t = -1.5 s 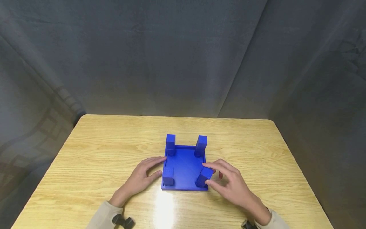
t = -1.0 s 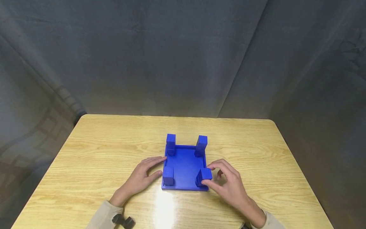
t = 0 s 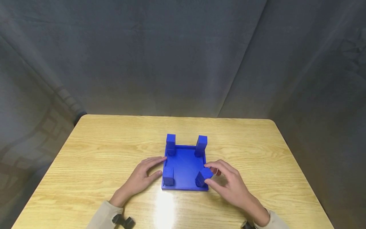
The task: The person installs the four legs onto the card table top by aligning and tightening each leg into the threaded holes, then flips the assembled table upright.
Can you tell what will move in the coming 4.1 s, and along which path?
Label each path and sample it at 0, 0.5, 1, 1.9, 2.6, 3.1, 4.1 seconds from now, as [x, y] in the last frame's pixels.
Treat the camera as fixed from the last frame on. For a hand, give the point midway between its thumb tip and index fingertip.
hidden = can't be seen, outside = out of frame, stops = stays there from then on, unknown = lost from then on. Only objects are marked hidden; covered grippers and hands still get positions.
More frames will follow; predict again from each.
left hand: [165, 167] [166, 167] [165, 167] [165, 168] [164, 175] [166, 181] [166, 178]
right hand: [206, 175] [207, 174] [206, 176] [216, 163] [207, 179] stops

